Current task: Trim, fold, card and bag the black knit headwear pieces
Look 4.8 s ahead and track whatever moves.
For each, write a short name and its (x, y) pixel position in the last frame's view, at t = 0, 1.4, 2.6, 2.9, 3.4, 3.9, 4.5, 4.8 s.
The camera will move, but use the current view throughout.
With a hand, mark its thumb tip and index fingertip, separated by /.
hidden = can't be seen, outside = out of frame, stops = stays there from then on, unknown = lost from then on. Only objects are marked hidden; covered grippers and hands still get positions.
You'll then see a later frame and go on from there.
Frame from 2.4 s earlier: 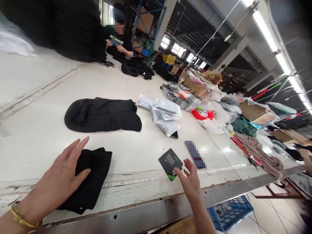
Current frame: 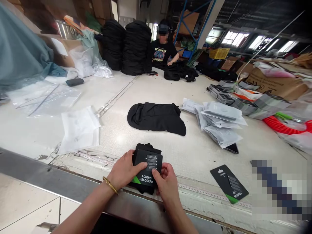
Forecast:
black knit headwear: (145, 166) (148, 168) (155, 179) (155, 191) (163, 186) hidden hidden hidden
black and green header card: (147, 168) (147, 171) (163, 185) (165, 196) (163, 186) hidden hidden hidden
frosted ROCKBROS zip bag: (80, 129) (78, 126) (144, 152) (152, 155) (147, 156) (151, 166) (139, 184) (138, 183)
left hand: (146, 162)/(139, 152) (92, 118)/(91, 111) (144, 170)/(149, 169) (142, 173)/(156, 162) (149, 177)/(172, 171) (166, 188)/(174, 166) (163, 155)/(163, 150) (159, 148)/(158, 152)
right hand: (153, 168)/(158, 167) (150, 163)/(151, 157) (168, 176)/(161, 171) (170, 181)/(161, 174) (163, 171)/(160, 166) unknown

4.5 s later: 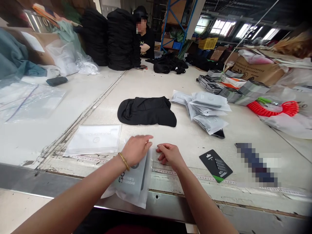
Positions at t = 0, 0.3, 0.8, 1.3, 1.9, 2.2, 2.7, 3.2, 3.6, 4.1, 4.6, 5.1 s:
black knit headwear: (147, 111) (147, 111) (147, 111) (147, 111) (147, 111) (145, 110) (138, 125) (133, 162) (134, 161) (133, 159) (135, 159) (130, 160)
frosted ROCKBROS zip bag: (132, 177) (131, 176) (140, 167) (199, 114) (186, 119) stops
frosted ROCKBROS zip bag: (94, 140) (94, 140) (94, 140) (92, 139) (71, 137) (67, 135) stops
left hand: (153, 147)/(154, 143) (150, 141)/(150, 145) (147, 129)/(148, 131) (116, 141)/(110, 131) (102, 131)/(92, 126) (118, 124)/(120, 117) (111, 142)/(116, 141) (91, 141)/(92, 151) (101, 144)/(104, 143) (128, 159)/(129, 141) (127, 163)/(124, 143) (135, 168)/(139, 153)
right hand: (157, 145)/(157, 149) (150, 147)/(153, 155) (154, 165)/(156, 172) (189, 133)/(189, 131) (172, 134)/(174, 125) (171, 126)/(173, 118) (170, 142)/(166, 140) (177, 148)/(176, 148) (174, 162)/(175, 145) (135, 157)/(135, 142) (128, 167)/(126, 155) (156, 157)/(152, 147)

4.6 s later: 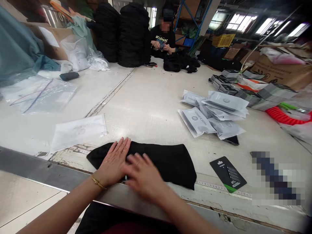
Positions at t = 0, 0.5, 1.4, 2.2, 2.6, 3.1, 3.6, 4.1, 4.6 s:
black knit headwear: (145, 161) (140, 161) (153, 145) (154, 143) (155, 151) (154, 153) (155, 145) (144, 168) (154, 161)
left hand: (134, 162)/(132, 142) (143, 168)/(147, 154) (133, 150)/(136, 155) (146, 139)/(150, 138) (146, 157)/(145, 152) unknown
right hand: (137, 167)/(135, 155) (165, 159)/(161, 148) (161, 152)/(159, 154) (157, 167)/(152, 157) (162, 163)/(159, 154) (161, 156)/(159, 156) (161, 148)/(161, 153) (171, 156)/(159, 158) (156, 162)/(153, 154)

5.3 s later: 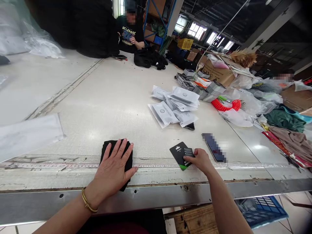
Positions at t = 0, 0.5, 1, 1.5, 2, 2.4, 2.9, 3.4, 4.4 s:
black knit headwear: (117, 161) (117, 161) (117, 161) (117, 161) (117, 161) (122, 164) (119, 163) (121, 163) (121, 166)
black and green header card: (182, 155) (176, 158) (172, 159) (170, 161) (164, 163) (121, 168) (123, 166) (118, 162) (119, 166)
left hand: (136, 166)/(134, 145) (135, 165)/(134, 145) (136, 166)/(134, 145) (136, 165)/(134, 145) (136, 166)/(134, 146) (117, 151)/(124, 138) (117, 153)/(119, 143) (110, 149)/(114, 141) (114, 163)/(110, 152)
right hand: (184, 156)/(192, 155) (178, 158)/(184, 152) (174, 159)/(180, 153) (171, 160)/(176, 152) (167, 161)/(173, 154) (126, 164)/(130, 149) (132, 155)/(137, 147) (119, 174)/(114, 165) (126, 161)/(129, 151)

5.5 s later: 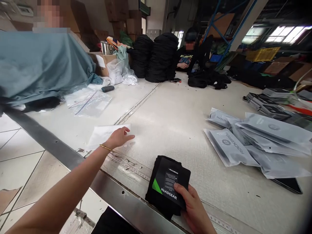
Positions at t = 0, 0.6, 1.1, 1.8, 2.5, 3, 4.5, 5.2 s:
black knit headwear: (167, 185) (166, 189) (171, 199) (174, 204) (172, 191) hidden hidden hidden
black and green header card: (171, 181) (171, 184) (179, 192) (175, 196) (175, 181) hidden hidden hidden
frosted ROCKBROS zip bag: (108, 136) (111, 135) (129, 142) (162, 156) (168, 161) (167, 176) (167, 187) (158, 174)
left hand: (133, 135)/(129, 130) (121, 143)/(121, 144) unknown
right hand: (174, 180)/(171, 180) (175, 184)/(171, 183) (186, 195)/(180, 190) (180, 199)/(176, 188) (180, 182)/(177, 173) unknown

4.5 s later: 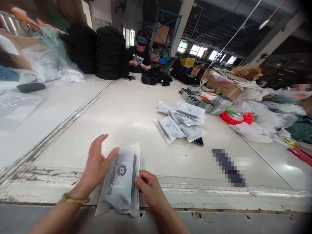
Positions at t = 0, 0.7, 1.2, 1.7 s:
frosted ROCKBROS zip bag: (120, 181) (112, 172) (120, 163) (176, 118)
left hand: (117, 148)/(110, 138) (114, 162)/(112, 162) (123, 157)/(120, 151) (121, 165)/(120, 159)
right hand: (133, 178)/(139, 186) (119, 183)/(121, 170) (133, 169)/(133, 166) (180, 124)/(188, 121)

